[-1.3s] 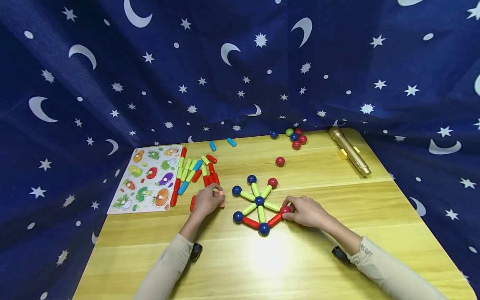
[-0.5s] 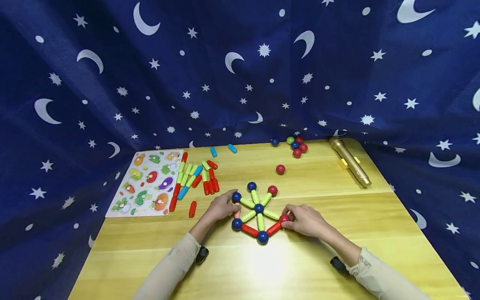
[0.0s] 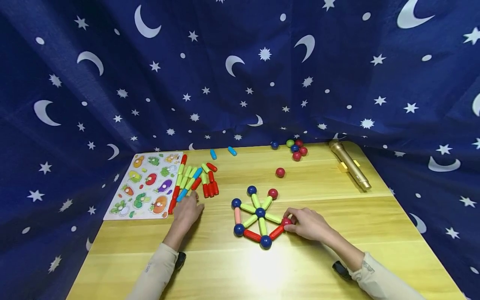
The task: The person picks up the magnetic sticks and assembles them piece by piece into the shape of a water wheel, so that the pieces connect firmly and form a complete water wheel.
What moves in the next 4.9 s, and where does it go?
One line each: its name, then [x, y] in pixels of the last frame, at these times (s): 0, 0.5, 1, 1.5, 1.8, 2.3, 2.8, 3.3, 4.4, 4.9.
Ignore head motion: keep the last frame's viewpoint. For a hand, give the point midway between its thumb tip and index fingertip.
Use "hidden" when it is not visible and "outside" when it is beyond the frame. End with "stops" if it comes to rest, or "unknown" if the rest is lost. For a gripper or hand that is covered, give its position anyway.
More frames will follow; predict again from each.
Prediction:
magnetic stick-and-ball wheel assembly: [260, 213] [262, 214] [263, 214] [262, 220] [262, 221] [260, 224] [261, 223] [262, 224] [272, 224] [270, 229]
red magnetic stick: [203, 203] [216, 194] [238, 197] [240, 210] [235, 212] [226, 215] [228, 223] stops
red magnetic stick: [205, 191] [205, 191] [205, 191] [205, 191] [205, 191] [205, 191] [206, 192] [207, 193] hidden [242, 205]
left hand: [208, 205] [224, 197] [246, 194] [251, 200] [252, 203] [251, 207] [214, 181] [211, 187] [215, 185] [251, 199]
right hand: [291, 227] [293, 220] [294, 220] [293, 221] [293, 222] [291, 224] [293, 225] [292, 227] [298, 213] [294, 215]

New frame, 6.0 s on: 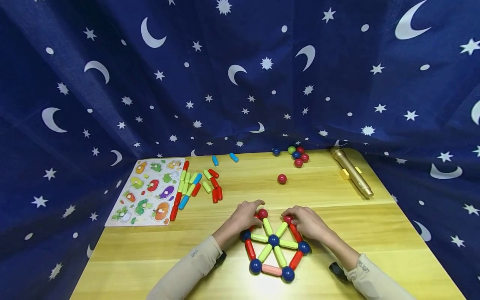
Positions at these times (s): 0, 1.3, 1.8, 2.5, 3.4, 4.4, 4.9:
red magnetic stick: [253, 225] [269, 214] stops
red magnetic stick: [215, 196] [214, 195] [214, 192] [243, 212] [248, 222] [250, 221] [252, 220]
left hand: [269, 216] [223, 198] [218, 195] [250, 208] [260, 218] [254, 225] [256, 217]
right hand: [295, 222] [285, 221] stops

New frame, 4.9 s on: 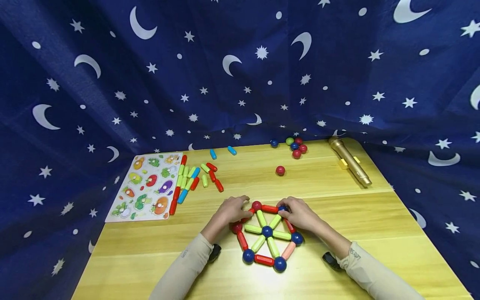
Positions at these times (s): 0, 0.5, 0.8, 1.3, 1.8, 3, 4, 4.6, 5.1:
magnetic stick-and-ball wheel assembly: [267, 232] [268, 233] [267, 232] [263, 232] [258, 222] stops
red magnetic stick: [248, 214] [233, 215] stops
red magnetic stick: [219, 186] [219, 186] [219, 186] [219, 186] [219, 186] [256, 213] stops
red magnetic ball: [280, 171] [280, 171] [280, 171] [280, 171] [280, 171] [280, 171] [281, 172] [257, 203] [257, 206]
left hand: [255, 210] [242, 225] [245, 225] [247, 222] [237, 196] [265, 217] [245, 201] [244, 205] [208, 175]

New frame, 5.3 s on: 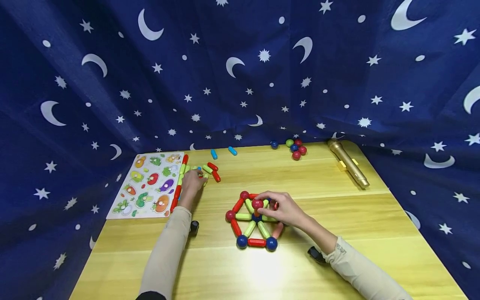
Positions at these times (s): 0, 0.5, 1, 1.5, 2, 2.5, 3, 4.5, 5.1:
lime green magnetic stick: [205, 181] [207, 183] [238, 193] [244, 198] [249, 200] stops
red magnetic stick: [196, 183] [196, 183] [196, 183] [196, 183] [201, 181] [221, 192] [231, 209] stops
red magnetic ball: [296, 155] [296, 155] [296, 155] [296, 155] [296, 155] [296, 155] [296, 155] [295, 156] [264, 167]
left hand: [208, 177] [209, 183] [244, 191] [248, 196] [205, 181] [226, 196] [237, 212] stops
right hand: [261, 208] [262, 208] [261, 208] [262, 208] [263, 209] [261, 208] [263, 210] [300, 157] [268, 168]

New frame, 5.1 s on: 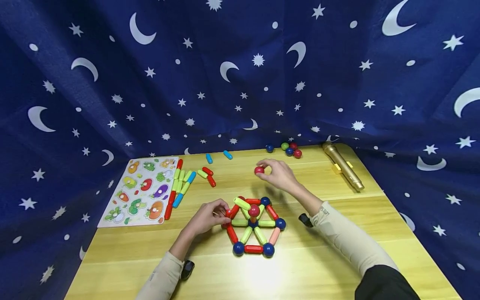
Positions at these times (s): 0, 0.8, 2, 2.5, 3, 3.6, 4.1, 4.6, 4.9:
red magnetic stick: [227, 215] [227, 213] [225, 224] stops
red magnetic ball: [259, 171] [226, 201] [222, 217] stops
red magnetic stick: [211, 181] [211, 181] [211, 181] [214, 179] [233, 189] [246, 202] stops
lime green magnetic stick: [202, 173] [202, 173] [202, 173] [202, 173] hidden hidden [224, 191] [223, 192] [235, 193]
left hand: [234, 218] [234, 217] [225, 227] [221, 177] [239, 186] [241, 183] [227, 188] [230, 195] [241, 197]
right hand: [263, 171] [228, 204] [255, 220] stops

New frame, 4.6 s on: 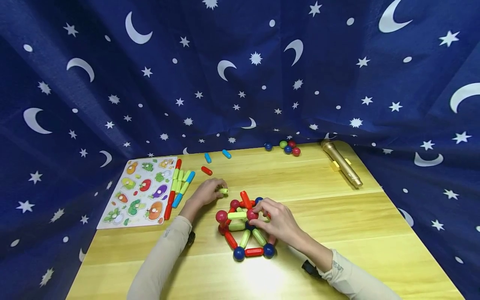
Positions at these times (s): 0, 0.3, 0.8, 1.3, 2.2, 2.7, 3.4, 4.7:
lime green magnetic stick: [223, 191] [235, 192] [236, 197] stops
red magnetic ball: [296, 152] [296, 152] [296, 152] [296, 152] [296, 151] [295, 153] [291, 160] [237, 189]
left hand: [229, 194] [241, 196] [243, 200] stops
right hand: [257, 221] [257, 221] [257, 221] [256, 223] [291, 160] [302, 154] [296, 159] [241, 190]

